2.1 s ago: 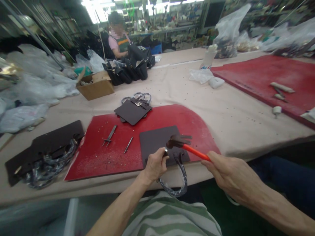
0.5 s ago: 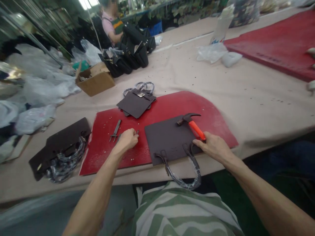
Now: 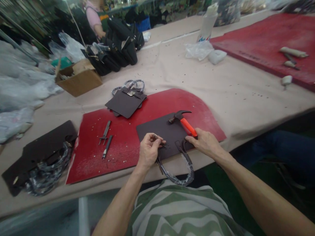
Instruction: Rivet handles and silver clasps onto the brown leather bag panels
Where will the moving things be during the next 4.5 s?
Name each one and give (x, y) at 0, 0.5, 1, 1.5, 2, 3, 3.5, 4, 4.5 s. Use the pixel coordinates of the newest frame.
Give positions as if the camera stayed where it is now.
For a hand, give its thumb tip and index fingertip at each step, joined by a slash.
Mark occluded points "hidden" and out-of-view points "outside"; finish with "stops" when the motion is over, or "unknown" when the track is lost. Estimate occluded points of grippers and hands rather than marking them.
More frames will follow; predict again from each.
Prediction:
claw hammer with orange and black handle: (190, 128) (191, 129) (213, 130) (203, 159) (199, 127) hidden hidden (193, 124) (193, 124)
brown leather bag panel with handle: (162, 135) (161, 135) (163, 135) (163, 135) (163, 135) (72, 140) (27, 142) (32, 162) (32, 162)
thin round metal punch: (158, 139) (162, 141) (167, 144) (166, 144) (167, 143) (126, 135) stops
left hand: (161, 138)/(158, 138) (163, 143)/(164, 142) (167, 146)/(170, 146) (167, 146)/(169, 146) (167, 145)/(169, 145) (131, 141)/(130, 140) unknown
right hand: (187, 136)/(194, 136) (188, 136)/(194, 137) (206, 142)/(212, 149) (212, 157)/(217, 166) (200, 131)/(202, 134) unknown

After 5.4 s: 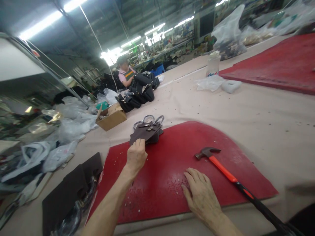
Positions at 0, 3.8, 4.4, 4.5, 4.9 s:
brown leather bag panel with handle and silver clasp: (145, 134) (173, 171) (175, 176) stops
two-pronged metal punch: hidden (147, 182) (146, 189) stops
left hand: (140, 146)/(144, 142) (156, 186)/(156, 178) (153, 191)/(154, 185) (153, 191)/(154, 186) (154, 195)/(155, 189)
right hand: (187, 182)/(184, 173) (197, 204)/(202, 195) (204, 218)/(210, 211) (204, 219)/(210, 210) (206, 211)/(195, 215)

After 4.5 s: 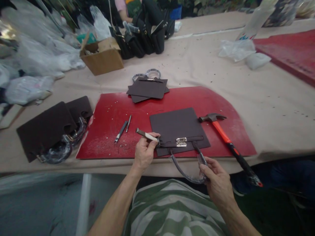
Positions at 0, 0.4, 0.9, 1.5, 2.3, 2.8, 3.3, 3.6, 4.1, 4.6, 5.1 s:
claw hammer with orange and black handle: (225, 138) (225, 138) (225, 138) (225, 138) (225, 138) (225, 138) (225, 138) (225, 138) (225, 138) (228, 137) (250, 149)
two-pronged metal punch: (149, 136) (149, 138) (148, 135) (144, 131) (142, 138) (146, 136) (143, 136) (146, 137) (154, 138) (157, 139) (159, 138)
left hand: (156, 139)/(157, 135) (157, 141)/(157, 137) (157, 137)/(157, 136) (155, 134)/(155, 132) (152, 143)/(153, 139) (154, 142)/(155, 139) (153, 141)/(154, 139) (154, 144)/(155, 139) (157, 143)/(160, 139) (159, 145)/(162, 141) (160, 145)/(163, 142)
right hand: (199, 163)/(202, 159) (202, 158)/(190, 160) (175, 158)/(171, 160) (169, 144)/(166, 149) (170, 156)/(167, 150) (167, 152)/(166, 140) (168, 151)/(167, 139) (166, 148)/(167, 135) (172, 152)/(172, 155) (227, 143)/(228, 140) (232, 127)/(231, 135)

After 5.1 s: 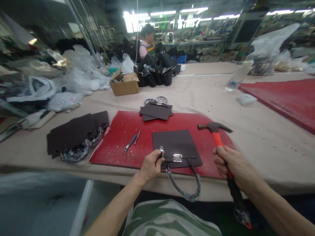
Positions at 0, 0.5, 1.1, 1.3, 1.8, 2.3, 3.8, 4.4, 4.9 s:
claw hammer with orange and black handle: (224, 161) (223, 160) (223, 159) (227, 165) (227, 165) (227, 165) (227, 165) (227, 165) (226, 169)
brown leather bag panel with handle and silver clasp: (175, 147) (175, 147) (175, 147) (175, 147) (176, 146) (175, 148) (171, 149) stops
two-pronged metal punch: (162, 151) (162, 150) (161, 155) (162, 159) (155, 148) (183, 141) (186, 145) (192, 155) (195, 157)
left hand: (162, 157)/(165, 155) (162, 158)/(165, 156) (161, 160)/(164, 157) (161, 160)/(163, 158) (159, 152)/(160, 150) (186, 148)/(187, 147) (186, 153)/(188, 152) (189, 161)/(192, 159) (190, 162)/(193, 160)

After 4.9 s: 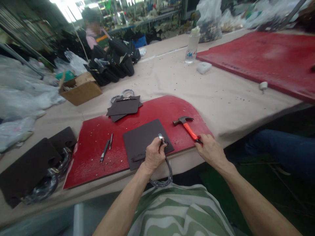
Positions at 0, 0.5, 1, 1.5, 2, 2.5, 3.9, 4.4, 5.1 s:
claw hammer with orange and black handle: (195, 137) (203, 127) (197, 137) (192, 128) (192, 131) stops
brown leather bag panel with handle and silver clasp: (145, 142) (145, 142) (145, 142) (145, 142) (150, 140) (147, 141) (146, 140) (151, 137) (150, 138)
two-pronged metal punch: (161, 139) (164, 138) (164, 138) (165, 138) (132, 127) (94, 148) stops
flat dark metal punch: (105, 151) (105, 151) (105, 151) (105, 151) (105, 151) (105, 151) (105, 151) (105, 151) (100, 146)
left hand: (164, 144)/(166, 142) (164, 144)/(166, 141) (165, 144)/(166, 142) (164, 144)/(166, 143) (139, 131)/(141, 132) (95, 151)/(91, 158) (135, 164)/(142, 157) (121, 152)/(126, 146) (104, 146)/(101, 147)
right hand: (198, 142)/(198, 141) (197, 128)/(199, 138) (199, 140)/(207, 149) (191, 130)/(195, 133) (168, 151)/(166, 144) (168, 150)/(166, 143) (167, 148)/(160, 146) (170, 143)/(165, 140) (171, 143)/(165, 140)

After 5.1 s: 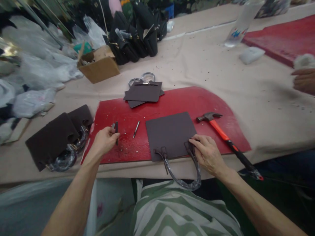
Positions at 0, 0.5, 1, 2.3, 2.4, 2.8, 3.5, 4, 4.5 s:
claw hammer with orange and black handle: (224, 136) (224, 136) (224, 136) (224, 136) (224, 136) (224, 136) (224, 136) (222, 139) (243, 137)
flat dark metal punch: (117, 133) (160, 136) (165, 141) (167, 145) (166, 144) (167, 145) (169, 145) (172, 145) (173, 144)
left hand: (121, 133)/(117, 134) (163, 139)/(159, 134) (167, 144)/(165, 140) (170, 148)/(171, 144) (170, 147)/(170, 144) (170, 148)/(170, 144) (171, 147)/(173, 145) (172, 148)/(175, 145) (172, 148)/(176, 146)
right hand: (196, 146)/(188, 141) (196, 146)/(189, 141) (196, 146)/(188, 141) (196, 147)/(188, 141) (196, 147)/(189, 141) (196, 147)/(189, 141) (204, 148)/(197, 143) (223, 143)/(224, 141) (235, 137)/(232, 147)

